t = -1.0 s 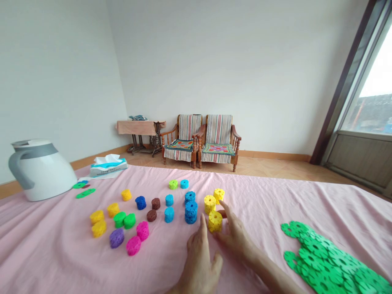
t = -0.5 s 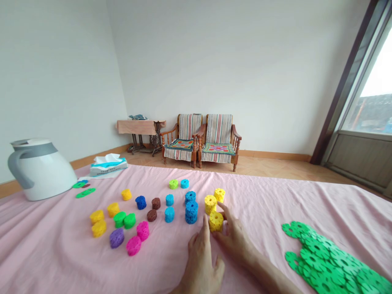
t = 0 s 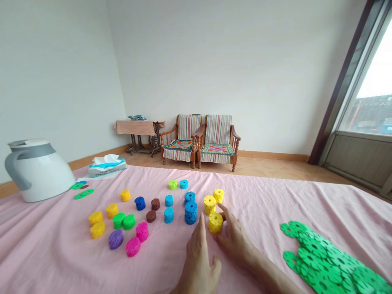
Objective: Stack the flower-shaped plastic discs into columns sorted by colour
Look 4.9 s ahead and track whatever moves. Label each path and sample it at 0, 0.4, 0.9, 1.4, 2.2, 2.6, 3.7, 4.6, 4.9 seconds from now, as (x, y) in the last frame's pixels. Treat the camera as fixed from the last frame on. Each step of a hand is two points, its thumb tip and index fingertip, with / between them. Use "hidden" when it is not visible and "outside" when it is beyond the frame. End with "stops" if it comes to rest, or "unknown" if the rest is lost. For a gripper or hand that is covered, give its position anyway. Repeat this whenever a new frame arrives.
green flower disc: hidden hidden hidden (280, 223) (252, 230) (246, 241) (246, 241) hidden hidden
green flower disc: hidden hidden hidden hidden hidden hidden (266, 250) (242, 235) (241, 237)
left hand: (208, 260)/(202, 218) (217, 266)/(226, 232) (220, 272)/(236, 241) (222, 271)/(243, 260) (229, 276)/(246, 275) (230, 278)/(246, 278) (231, 280)/(247, 280) (236, 292)/(242, 291) (235, 292)/(241, 289)
right hand: (218, 229)/(219, 205) (242, 223)/(237, 214) (284, 228)/(292, 218) (287, 228)/(286, 226) (255, 231)/(254, 240) (256, 232)/(251, 230) (273, 259)/(264, 244) (246, 244)/(240, 235) (256, 228)/(252, 221)

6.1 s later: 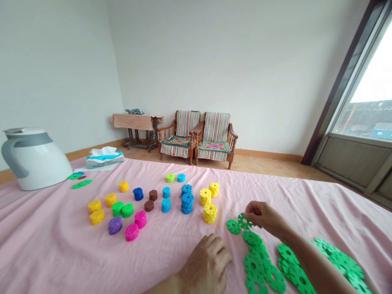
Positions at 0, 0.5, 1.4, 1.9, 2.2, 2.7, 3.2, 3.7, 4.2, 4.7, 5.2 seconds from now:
green flower disc: (244, 221) (234, 225) hidden hidden hidden hidden hidden hidden hidden hidden hidden
green flower disc: hidden hidden hidden hidden hidden hidden (251, 235) (249, 233) (248, 213) (235, 221) (234, 224)
right hand: (244, 216)/(248, 219) (243, 219)/(243, 223) (238, 230)/(236, 219) (236, 233)/(231, 217) (234, 234)/(228, 219) (241, 230)/(238, 222) (256, 242)/(250, 233) (254, 238)/(247, 231) (248, 213)/(249, 214) (236, 215)/(237, 220) (253, 228)/(255, 229)

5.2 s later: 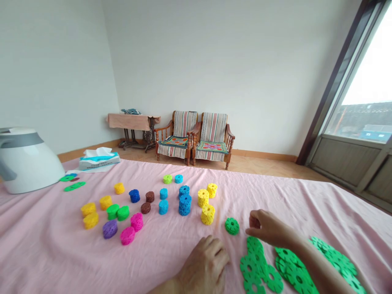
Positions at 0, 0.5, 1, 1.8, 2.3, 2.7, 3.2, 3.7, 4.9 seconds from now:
green flower disc: (253, 243) (252, 243) (237, 215) (248, 220) (247, 214) (232, 224) (232, 225) (232, 225) hidden
green flower disc: hidden hidden hidden hidden hidden hidden (248, 221) (244, 217) (232, 223)
right hand: (250, 229)/(253, 229) (264, 253)/(256, 241) (238, 212)/(241, 215) (248, 224)/(247, 217) (245, 216)/(243, 213) (235, 227)/(228, 217) (251, 221)/(249, 217) (245, 214)/(247, 216) (258, 242)/(256, 232)

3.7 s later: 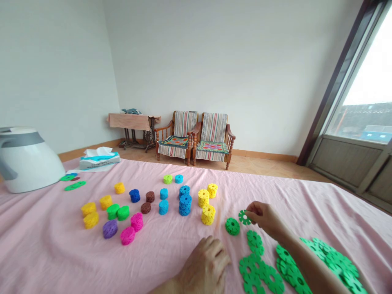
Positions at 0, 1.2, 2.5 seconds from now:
green flower disc: (245, 217) (232, 224) (232, 224)
right hand: (246, 214)/(248, 217) (259, 243)/(256, 233) (259, 215)/(258, 213)

